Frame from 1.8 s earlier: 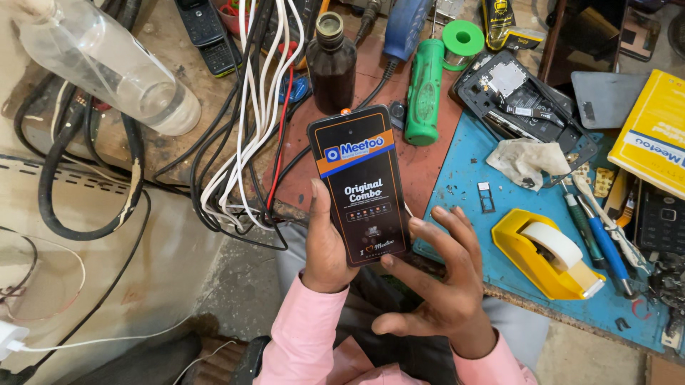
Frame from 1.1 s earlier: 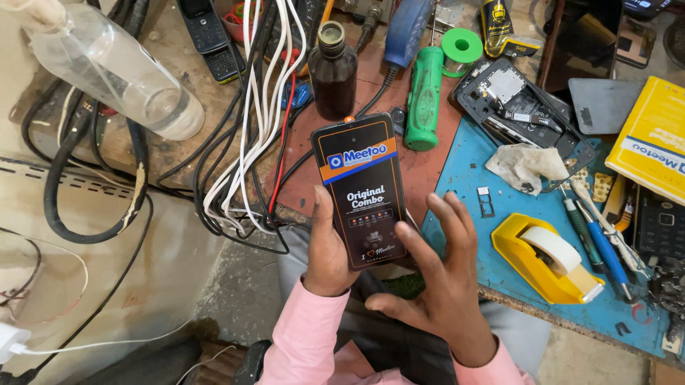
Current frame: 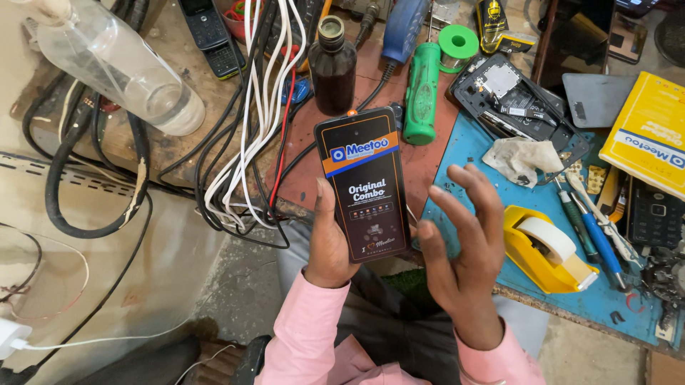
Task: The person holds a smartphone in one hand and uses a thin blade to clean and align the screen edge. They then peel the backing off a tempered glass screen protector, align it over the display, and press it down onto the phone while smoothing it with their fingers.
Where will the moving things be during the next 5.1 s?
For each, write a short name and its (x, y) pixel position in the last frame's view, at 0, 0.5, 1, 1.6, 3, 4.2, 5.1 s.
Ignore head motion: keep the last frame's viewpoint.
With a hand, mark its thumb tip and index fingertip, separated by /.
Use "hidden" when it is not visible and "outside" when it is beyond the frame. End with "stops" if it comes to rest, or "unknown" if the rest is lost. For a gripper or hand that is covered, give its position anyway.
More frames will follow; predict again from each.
black smartphone: (364, 185) (375, 192) (378, 192) (372, 185) (379, 188) (371, 182) (367, 182)
Meetoo printed screen film: (364, 185) (375, 192) (377, 192) (372, 185) (379, 188) (370, 169) (378, 220)
left hand: (313, 181)/(381, 169) (326, 185)/(390, 166) (327, 185)/(391, 167) (318, 179)/(390, 169) (326, 180)/(387, 162) (323, 176)/(376, 162) (311, 175)/(383, 175)
right hand: (423, 220)/(436, 189) (387, 127)/(383, 96) (386, 129)/(382, 109) (433, 191)/(443, 170) (386, 126)/(382, 104) (389, 199)/(381, 181) (401, 288)/(396, 268)

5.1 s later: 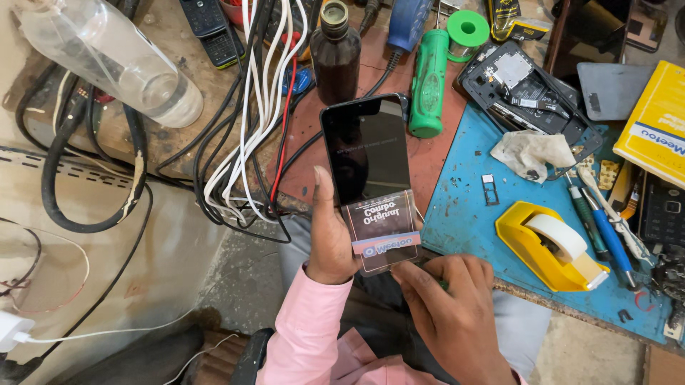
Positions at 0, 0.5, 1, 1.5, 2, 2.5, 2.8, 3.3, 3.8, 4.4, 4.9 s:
Meetoo printed screen film: (381, 216) (381, 216) (382, 206) (370, 176) stops
left hand: (313, 169)/(387, 169) (312, 170)/(374, 158) (323, 199)/(361, 162) (331, 205)/(376, 164) (334, 204)/(382, 163) (335, 204)/(387, 162) (332, 205)/(371, 165) (334, 203)/(392, 171) (330, 204)/(373, 165) (331, 205)/(380, 169) (331, 205)/(372, 163)
right hand: (404, 285)/(400, 265) (406, 285)/(403, 265) (406, 275)/(406, 256) (422, 234)/(462, 203) (443, 232)/(459, 212) (442, 235)/(451, 216) (431, 262)/(421, 236) (406, 273)/(390, 248) (407, 277)/(400, 244) (405, 279)/(399, 247) (397, 276)/(389, 231)

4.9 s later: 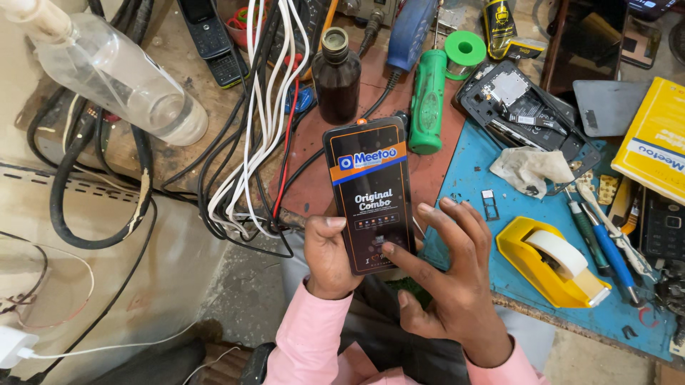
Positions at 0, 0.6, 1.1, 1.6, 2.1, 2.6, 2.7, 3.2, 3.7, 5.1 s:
left hand: (332, 221)/(373, 179) (336, 220)/(376, 180) (335, 223)/(388, 187) (334, 222)/(381, 181) (334, 220)/(375, 178) (332, 218)/(368, 175) stops
right hand: (399, 292)/(389, 247) (391, 256)/(386, 204) (423, 271)/(423, 219) (385, 280)/(374, 234) (380, 261)/(376, 208) (400, 259)/(394, 218) (403, 273)/(394, 234) (428, 289)/(423, 243) (387, 278)/(377, 228) (416, 285)/(411, 242)

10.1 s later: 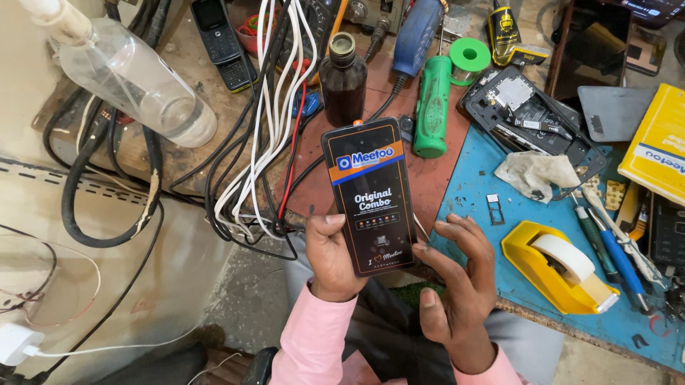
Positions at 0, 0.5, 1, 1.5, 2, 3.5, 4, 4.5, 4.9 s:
right hand: (425, 285)/(423, 245) (416, 290)/(410, 250) (396, 305)/(391, 265) (395, 302)/(390, 262) (395, 300)/(391, 260) (394, 303)/(391, 264) (391, 304)/(389, 264) (375, 282)/(388, 219) (412, 287)/(422, 230)

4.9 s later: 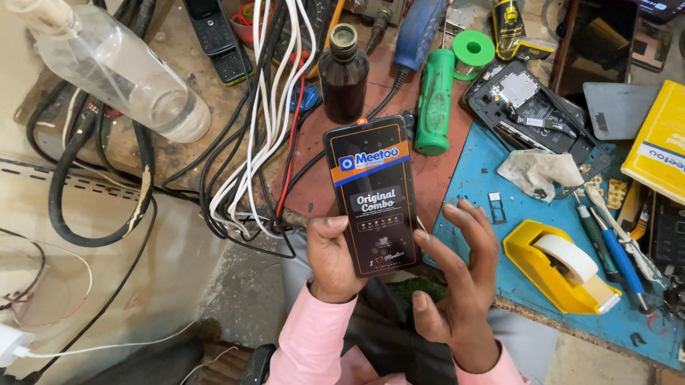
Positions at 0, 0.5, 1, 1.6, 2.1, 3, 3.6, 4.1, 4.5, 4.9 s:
left hand: (335, 219)/(379, 181) (336, 218)/(380, 183) (336, 217)/(381, 183) (335, 218)/(384, 188) (334, 217)/(380, 184) (334, 216)/(380, 184) (335, 218)/(385, 187) (337, 219)/(384, 186) (351, 216)/(388, 178) (363, 218)/(400, 184)
right hand: (415, 289)/(425, 231) (401, 283)/(393, 264) (400, 285)/(393, 262) (397, 282)/(391, 259) (385, 278)/(410, 213) (392, 300)/(389, 264) (400, 296)/(402, 253) (403, 293)/(404, 253) (430, 214)/(436, 185) (377, 130)/(379, 108)

